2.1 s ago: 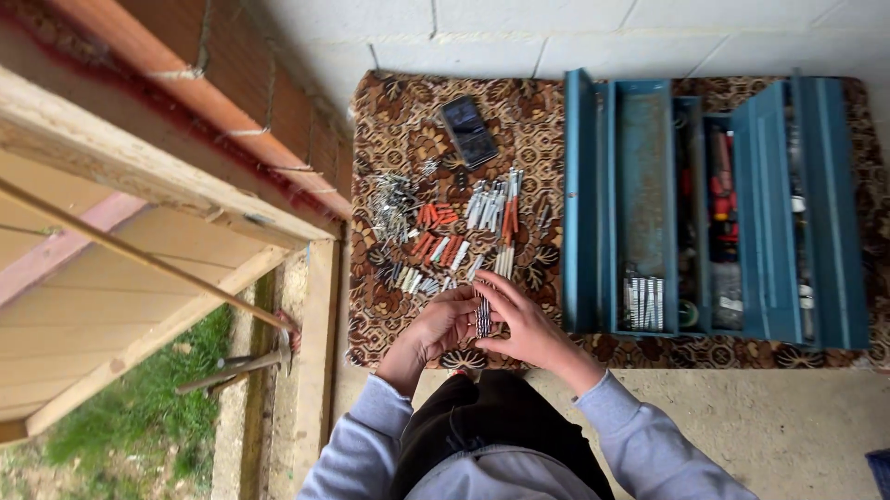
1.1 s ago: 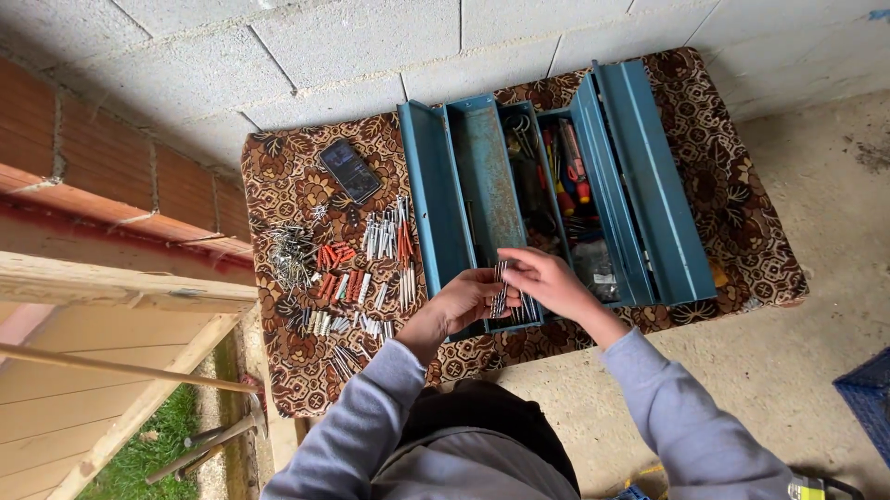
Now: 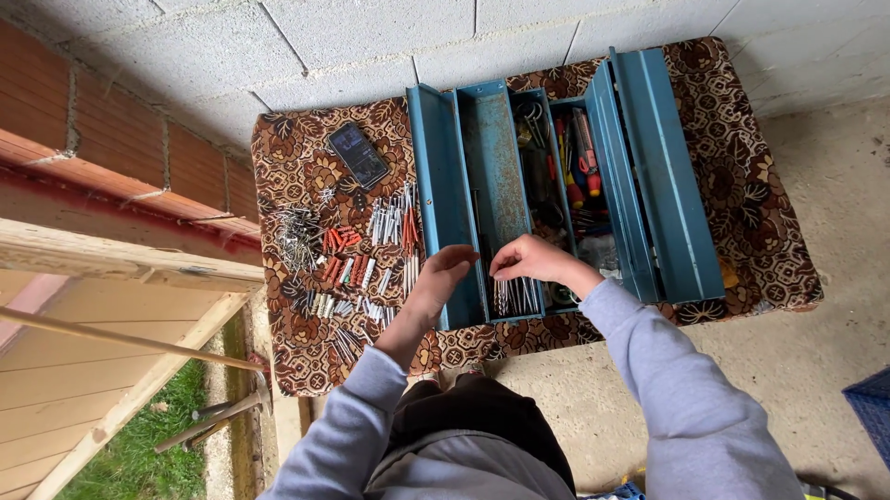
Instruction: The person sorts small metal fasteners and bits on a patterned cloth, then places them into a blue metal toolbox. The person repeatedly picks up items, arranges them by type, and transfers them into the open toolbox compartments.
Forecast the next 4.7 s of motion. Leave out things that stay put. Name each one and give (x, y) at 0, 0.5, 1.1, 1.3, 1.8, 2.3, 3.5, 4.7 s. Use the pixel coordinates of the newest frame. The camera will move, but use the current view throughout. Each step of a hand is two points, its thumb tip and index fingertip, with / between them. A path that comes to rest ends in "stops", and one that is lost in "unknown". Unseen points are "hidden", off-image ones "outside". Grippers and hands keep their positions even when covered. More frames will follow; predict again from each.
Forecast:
left hand: (470, 264)/(474, 247) (461, 272)/(469, 262) (454, 273)/(462, 265) (440, 273)/(448, 265) (368, 292)/(373, 284) (329, 331)/(332, 325) (337, 328)/(341, 324) (359, 331)/(365, 326)
right hand: (489, 282)/(488, 272) (487, 285)/(482, 279) (498, 268)/(489, 272) (502, 257)/(487, 260) (442, 275)/(429, 271) (356, 311)/(349, 309) (404, 293)/(401, 289) (374, 335)/(383, 332)

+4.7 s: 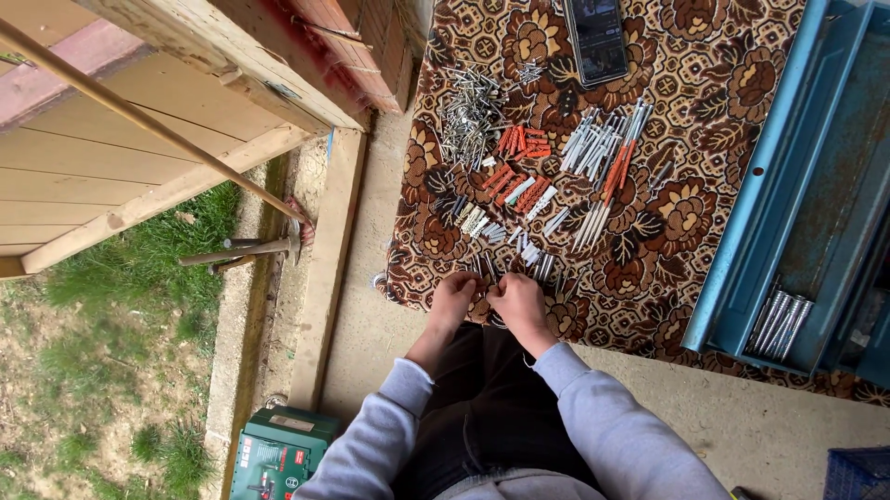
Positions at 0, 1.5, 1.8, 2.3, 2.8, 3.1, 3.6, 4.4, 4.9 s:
bunch of thin metal screws: (483, 267) (452, 271) (450, 273) (458, 276) (461, 274) (451, 270) (445, 270) stops
left hand: (476, 281)/(482, 276) (455, 273)/(460, 264) (453, 274)/(461, 267) (449, 264)/(463, 263) (459, 267)/(469, 262) (450, 266)/(459, 259) (450, 271)/(455, 264) (457, 275)/(458, 265) (451, 279)/(452, 269)
right hand: (490, 291)/(500, 291) (494, 279)/(499, 277) (482, 284)/(485, 283) (460, 288)/(463, 288) (472, 280)/(472, 282) (485, 285)/(486, 284) (473, 286)/(476, 286) (486, 283)/(484, 282) (477, 295)/(480, 295)

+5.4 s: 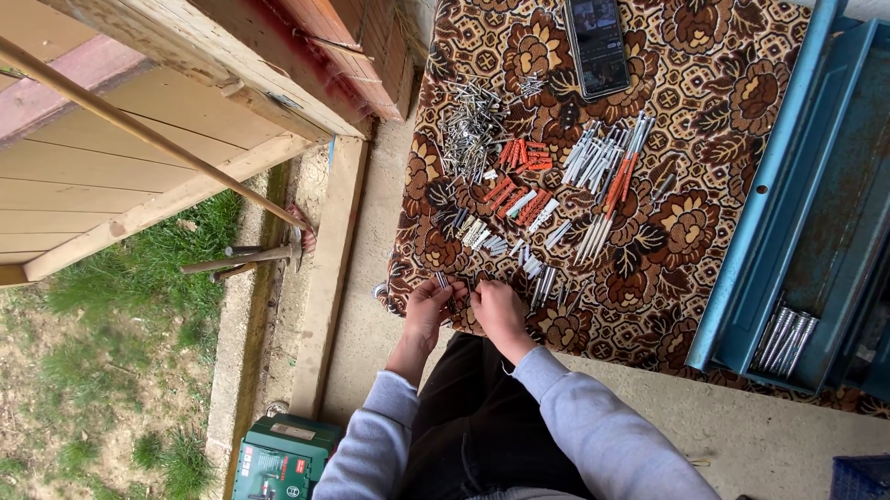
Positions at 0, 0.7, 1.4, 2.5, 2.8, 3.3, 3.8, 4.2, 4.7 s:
bunch of thin metal screws: (442, 282) (439, 280) (440, 280) (462, 277) (449, 281) (453, 283) (466, 279) (495, 274) (616, 345)
left hand: (452, 287)/(453, 278) (448, 287)/(449, 276) (449, 288)/(451, 278) (471, 281)/(470, 272) (457, 284)/(456, 274) (459, 286)/(462, 275) (471, 281)/(474, 271) (501, 274)/(503, 266) (622, 336)/(627, 323)
right hand: (473, 296)/(477, 298) (463, 297)/(469, 299) (460, 292)/(466, 298) (483, 285)/(485, 289) (490, 293)/(497, 288) (488, 290)/(491, 290) (480, 289)/(482, 292) (510, 296)/(509, 291) (607, 389)/(636, 310)

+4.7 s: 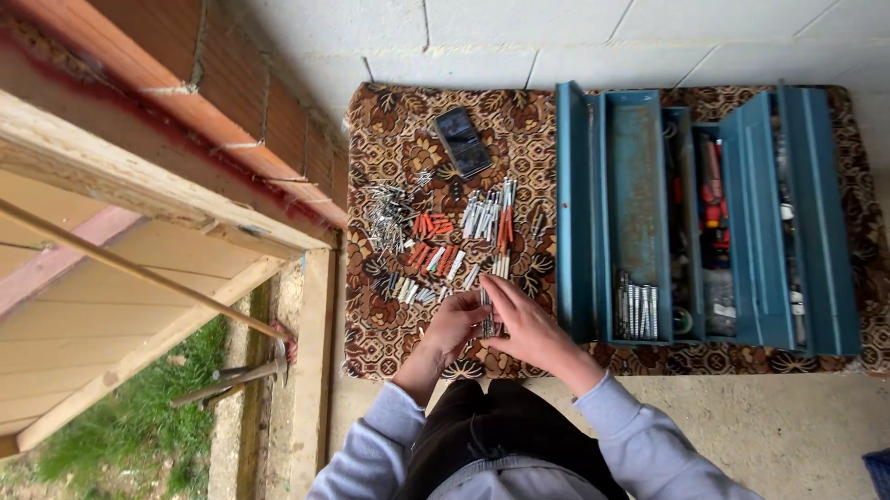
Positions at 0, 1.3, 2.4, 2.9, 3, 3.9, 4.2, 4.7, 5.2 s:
bunch of thin metal screws: (487, 311) (614, 332) (601, 324) (601, 334) (601, 336) (608, 325) hidden hidden hidden
left hand: (496, 308)/(500, 299) (607, 325)/(603, 317) (592, 322)/(590, 294) (571, 318)/(578, 294) (572, 318)/(578, 295) (571, 315)/(582, 301) (563, 315)/(571, 305) (532, 320)/(543, 312) (477, 319)/(484, 311)
right hand: (489, 344)/(479, 276) (617, 330)/(605, 309) (598, 322)/(593, 307) (589, 327)/(583, 316) (587, 326)/(581, 315) (623, 322)/(616, 316) (610, 326)/(617, 334) (596, 330)/(599, 337) (592, 325)/(592, 324)

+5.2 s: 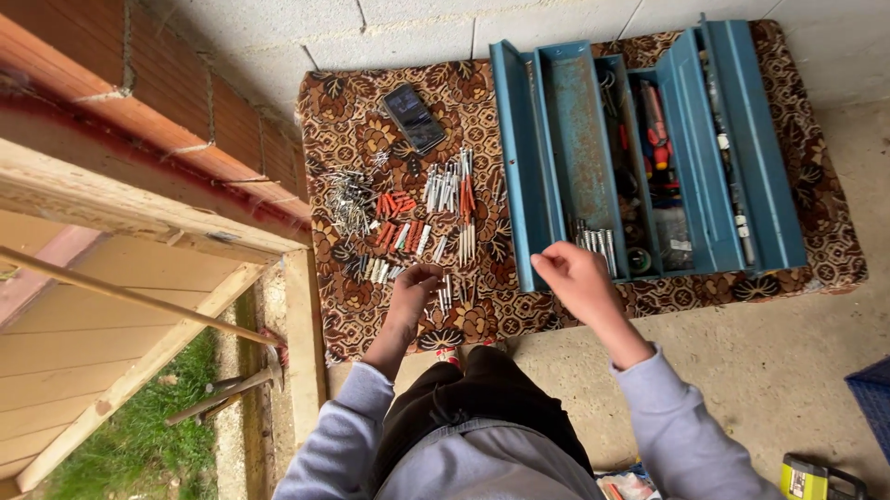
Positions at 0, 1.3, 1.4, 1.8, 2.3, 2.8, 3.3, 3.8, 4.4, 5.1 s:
bunch of long silver bolts: (446, 293) (446, 293) (446, 293) (422, 252) (427, 257) (415, 249) (408, 251) (482, 283) (580, 250) (575, 288)
left hand: (436, 280)/(443, 272) (416, 293)/(419, 288) (427, 290)/(429, 286) (438, 290)/(433, 291) (436, 292)/(433, 294) (427, 268)/(437, 265) (423, 256)/(432, 253) (485, 264)/(495, 264) (514, 279)/(525, 276) (520, 281)/(529, 279)
right hand: (533, 264)/(536, 265) (438, 275)/(441, 271) (440, 274)/(443, 270) (441, 280)/(449, 278) (442, 282)/(450, 285) (421, 278)/(431, 282) (436, 262)/(438, 242) (481, 314)/(473, 244) (567, 272)/(554, 211) (569, 316)/(556, 262)

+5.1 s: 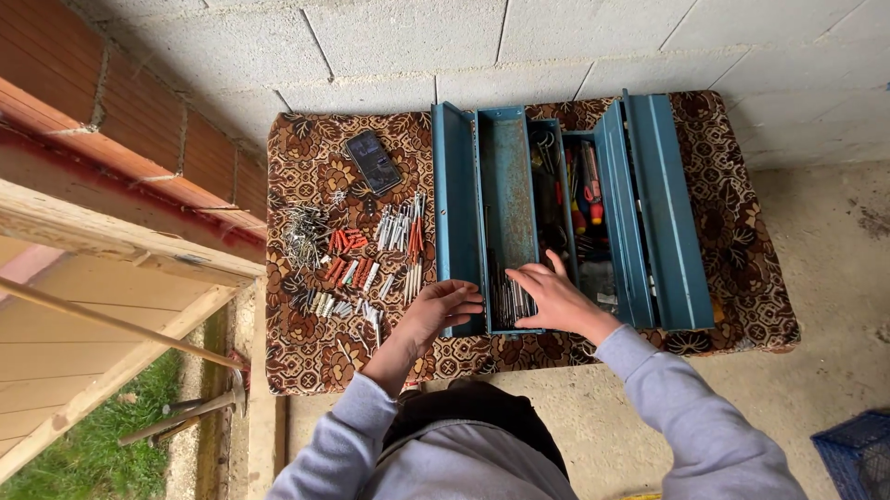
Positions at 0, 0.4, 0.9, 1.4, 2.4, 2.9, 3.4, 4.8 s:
single silver bolt: (377, 332) (377, 332) (377, 332) (377, 332) (377, 332) (377, 332) (394, 288) (529, 259)
left hand: (466, 289)/(477, 289) (470, 292)/(479, 291) (469, 289)/(479, 290) (466, 287)/(476, 286) (363, 272)/(372, 269) (350, 276)/(359, 274) (350, 276)/(360, 274) (446, 268)/(456, 267)
right hand: (518, 328)/(508, 275) (523, 329)/(509, 277) (519, 315)/(516, 287) (541, 289)/(530, 285) (403, 265)/(393, 257) (395, 296)/(398, 293) (400, 301)/(409, 307) (526, 268)/(532, 250)

